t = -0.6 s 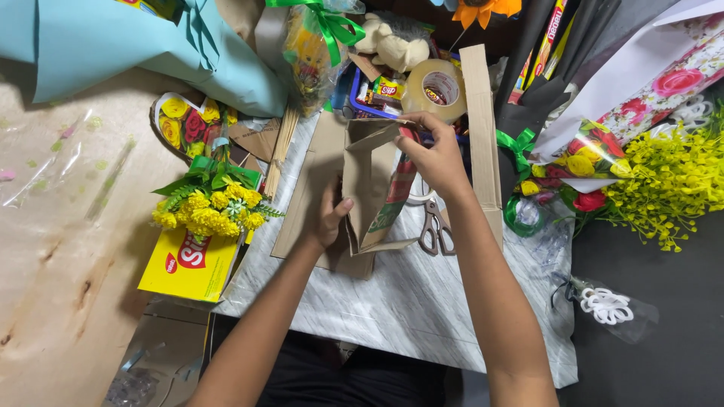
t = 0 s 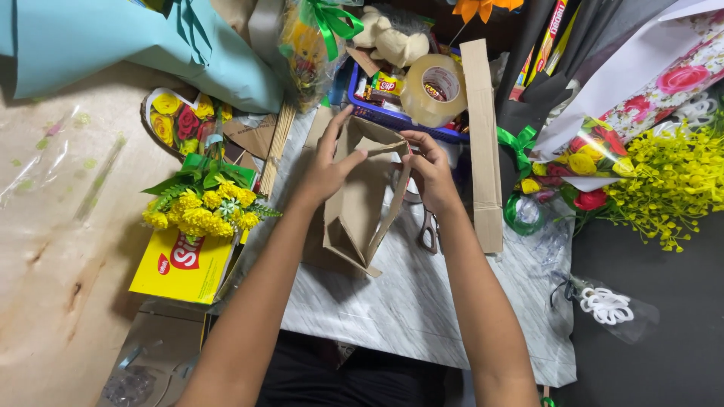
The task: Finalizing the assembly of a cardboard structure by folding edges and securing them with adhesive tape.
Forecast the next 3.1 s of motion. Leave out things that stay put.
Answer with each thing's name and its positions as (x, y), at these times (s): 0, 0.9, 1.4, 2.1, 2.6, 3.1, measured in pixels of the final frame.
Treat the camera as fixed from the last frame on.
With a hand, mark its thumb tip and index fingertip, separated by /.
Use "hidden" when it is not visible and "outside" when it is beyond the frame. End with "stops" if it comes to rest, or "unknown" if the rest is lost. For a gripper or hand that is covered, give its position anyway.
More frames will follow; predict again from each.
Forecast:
left hand: (366, 154)/(351, 107) (335, 132)/(342, 137) (369, 150)/(352, 137) (361, 163)/(365, 151) (362, 163)/(361, 156) (362, 163)/(361, 158)
right hand: (404, 158)/(401, 136) (391, 159)/(380, 151) (381, 156)/(382, 144) (363, 160)/(375, 144) (407, 141)/(413, 126) (366, 268)/(375, 222)

